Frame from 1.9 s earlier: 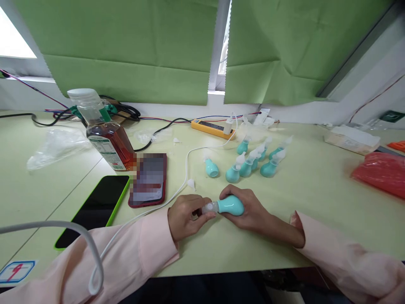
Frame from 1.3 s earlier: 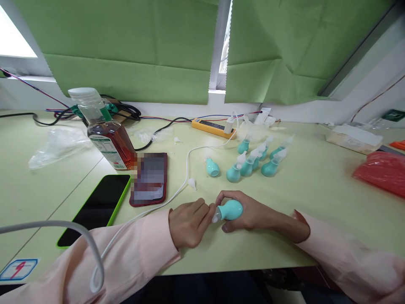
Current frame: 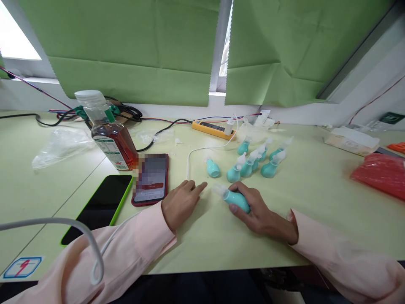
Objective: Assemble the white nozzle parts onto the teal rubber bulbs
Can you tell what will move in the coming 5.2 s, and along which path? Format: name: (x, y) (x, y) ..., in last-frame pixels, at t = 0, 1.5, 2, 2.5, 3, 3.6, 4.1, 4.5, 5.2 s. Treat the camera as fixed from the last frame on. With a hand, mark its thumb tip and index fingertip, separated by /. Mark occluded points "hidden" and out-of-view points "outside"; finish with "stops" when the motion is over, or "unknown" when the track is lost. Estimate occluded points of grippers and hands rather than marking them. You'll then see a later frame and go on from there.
teal rubber bulb: (237, 201) (237, 205) (239, 203) (222, 200) (203, 166) (203, 177) stops
teal rubber bulb: (234, 175) (234, 175) (234, 175) (234, 175) (234, 175) (234, 175) (240, 216) (240, 214) (242, 213)
white cone nozzle tip: hidden (208, 195) (210, 204) (197, 188) (205, 154) (206, 157) stops
clear plastic nozzle tube: (220, 191) (216, 197) (219, 203) (207, 193) hidden hidden (205, 167) stops
white cone nozzle tip: (242, 159) (242, 159) (242, 159) (242, 159) (242, 159) (241, 160) (219, 197) (224, 189) (227, 184)
clear plastic nozzle tube: (239, 165) (239, 165) (239, 165) (239, 165) (239, 165) (238, 167) (226, 205) (229, 199) (232, 195)
left hand: (197, 195)/(205, 185) (210, 199)/(209, 195) (212, 209)/(211, 205) (214, 191)/(211, 183) (211, 158)/(212, 149) (219, 190)/(224, 180) (238, 210)/(223, 214) (231, 204)/(226, 215) (225, 201)/(229, 198)
right hand: (229, 204)/(230, 197) (227, 209)/(222, 196) (226, 214)/(225, 204) (212, 209)/(213, 194) (241, 173)/(249, 166) (232, 176)/(238, 175) (232, 216)/(241, 216) (228, 215)/(231, 213) (226, 209)/(230, 211)

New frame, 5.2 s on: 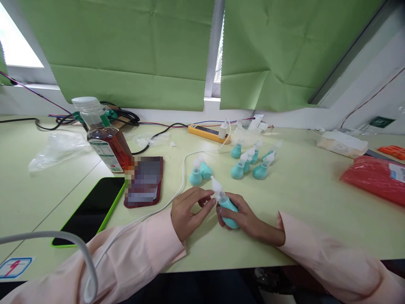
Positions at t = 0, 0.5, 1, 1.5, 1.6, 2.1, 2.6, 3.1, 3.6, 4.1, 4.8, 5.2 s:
teal rubber bulb: (229, 214) (225, 210) (225, 208) (226, 212) (226, 212) (229, 200) (236, 209) (235, 222) (239, 207) (224, 211) (230, 205) (218, 191)
white cone nozzle tip: (216, 185) (215, 185) (213, 186) (216, 183) (216, 183) (224, 173) (214, 185) (208, 206) (199, 196) hidden hidden hidden
clear plastic nozzle tube: (220, 196) (219, 195) (217, 197) (219, 193) (219, 194) (226, 181) (222, 194) (215, 211) (225, 196) (212, 208) (200, 196) (197, 193)
left hand: (213, 202)/(217, 199) (212, 201)/(216, 203) (210, 201)/(212, 205) (212, 200)/(213, 189) (213, 199)/(216, 192) (211, 200)/(209, 208) (201, 193)/(208, 196) (212, 192)/(204, 215) (205, 196)/(199, 194) (206, 203)/(210, 196) (200, 181)/(195, 201) (204, 195)/(202, 190)
right hand: (214, 210)/(219, 212) (215, 207)/(219, 212) (213, 209)/(218, 214) (213, 205)/(215, 207) (214, 205)/(215, 207) (220, 193)/(224, 199) (227, 211)/(224, 213) (216, 224)/(226, 230) (225, 212)/(232, 214) (219, 210)/(222, 211) (218, 207)/(221, 206) (216, 190)/(217, 184)

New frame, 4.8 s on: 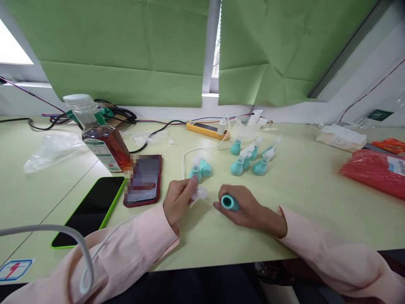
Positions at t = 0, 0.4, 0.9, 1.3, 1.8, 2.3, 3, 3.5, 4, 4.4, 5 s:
teal rubber bulb: (195, 174) (195, 174) (195, 174) (199, 176) (223, 189) (230, 193) (220, 203) (206, 201) (208, 199) (222, 205) (229, 197)
teal rubber bulb: (230, 203) (218, 188) (217, 180) (212, 179) (212, 179) (212, 179) (212, 179) (218, 148) (210, 155) stops
white cone nozzle tip: (197, 160) (197, 160) (197, 160) (198, 159) (214, 180) (185, 173) (184, 166) stops
clear plastic nozzle tube: (196, 166) (196, 166) (196, 166) (203, 172) (217, 183) (219, 188) (207, 194) (199, 189) (200, 186) (204, 198) (193, 189)
left hand: (200, 179)/(195, 199) (203, 192)/(202, 188) (198, 192)/(202, 187) (203, 197)/(202, 187) (201, 195)/(188, 191) (194, 170)/(191, 176) (208, 189)/(209, 191) (205, 189)/(204, 187) (205, 193)/(201, 187) (212, 205)/(202, 200) (198, 179)/(188, 201)
right hand: (218, 204)/(221, 203) (216, 188)/(216, 181) (218, 182)/(217, 171) (198, 171)/(204, 161) (211, 187)/(213, 184) (214, 198)/(218, 194) (215, 191)/(216, 177) (217, 149)/(219, 146) (209, 179)/(208, 164) (211, 211)/(215, 210) (219, 207)/(217, 202)

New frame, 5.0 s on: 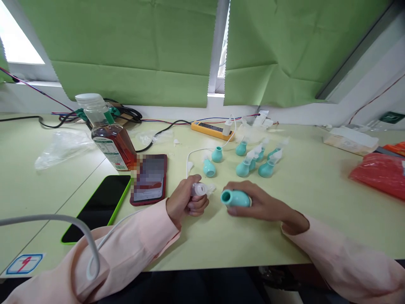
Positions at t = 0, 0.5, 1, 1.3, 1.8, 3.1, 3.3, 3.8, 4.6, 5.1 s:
teal rubber bulb: (238, 198) (223, 164) (223, 166) (226, 167) stops
clear plastic nozzle tube: (200, 189) (214, 192) (212, 190) (212, 189) (222, 198) (223, 202) (223, 200) (225, 200) (225, 202) (223, 203)
left hand: (205, 179)/(195, 201) (219, 200)/(215, 189) (215, 195)/(214, 187) (217, 195)/(215, 189) (216, 199)/(223, 198) (213, 197)/(215, 200) (221, 204)/(221, 196) (217, 198)/(223, 198) (217, 202)/(222, 206) (215, 204)/(216, 211)
right hand: (227, 208)/(224, 203) (220, 167)/(221, 157) (221, 169)/(227, 170) (221, 189)/(223, 180) (223, 192)/(214, 201) (222, 200)/(220, 205) (223, 198)/(220, 204) (224, 197)/(222, 205) (223, 201)/(225, 207) (221, 202)/(222, 208)

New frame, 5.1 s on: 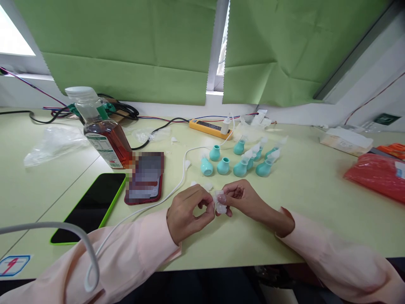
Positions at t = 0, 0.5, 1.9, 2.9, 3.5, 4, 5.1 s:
teal rubber bulb: (206, 167) (206, 167) (206, 167) (206, 168) (210, 206) (203, 163) (204, 166)
clear plastic nozzle tube: (220, 203) (221, 202) (214, 175) stops
translucent white nozzle piece: (202, 154) (202, 154) (202, 154) (184, 157) (188, 188) (193, 184) (205, 193)
left hand: (212, 204)/(213, 211) (221, 206)/(219, 201) (196, 180)/(199, 181) (188, 163)/(185, 167) (192, 168)/(184, 191) (207, 189)/(197, 185) (213, 192)/(214, 200)
right hand: (218, 202)/(219, 207) (221, 200)/(220, 207) (217, 180)/(218, 173) (208, 179)/(206, 166) (205, 218)/(204, 213) (201, 164)/(199, 155) (217, 184)/(234, 190)

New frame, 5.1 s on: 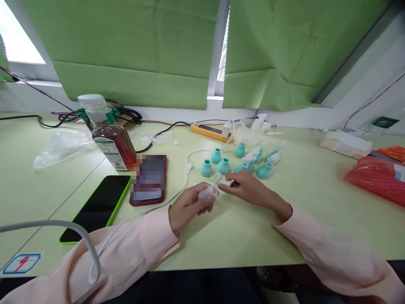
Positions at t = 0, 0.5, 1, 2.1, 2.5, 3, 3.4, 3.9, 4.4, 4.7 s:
translucent white nozzle piece: (208, 194) (211, 201) (218, 196) (220, 203) (220, 204) (223, 203) (224, 206) (221, 204) (219, 180) (209, 179)
left hand: (215, 193)/(216, 201) (209, 186)/(216, 217) (216, 203)/(216, 197) (213, 204)/(217, 207) (210, 203)/(213, 209) (214, 205)/(219, 205) (215, 209)/(219, 211) (210, 205)/(213, 211) (195, 188)/(197, 192) (193, 186)/(197, 189)
right hand: (219, 185)/(235, 191) (216, 209)/(204, 189) (218, 212)/(217, 193) (219, 212)/(222, 205) (218, 209)/(220, 205) (220, 202)/(225, 205) (220, 207)/(225, 208) (221, 213)/(222, 209) (216, 188)/(221, 176) (204, 182)/(207, 174)

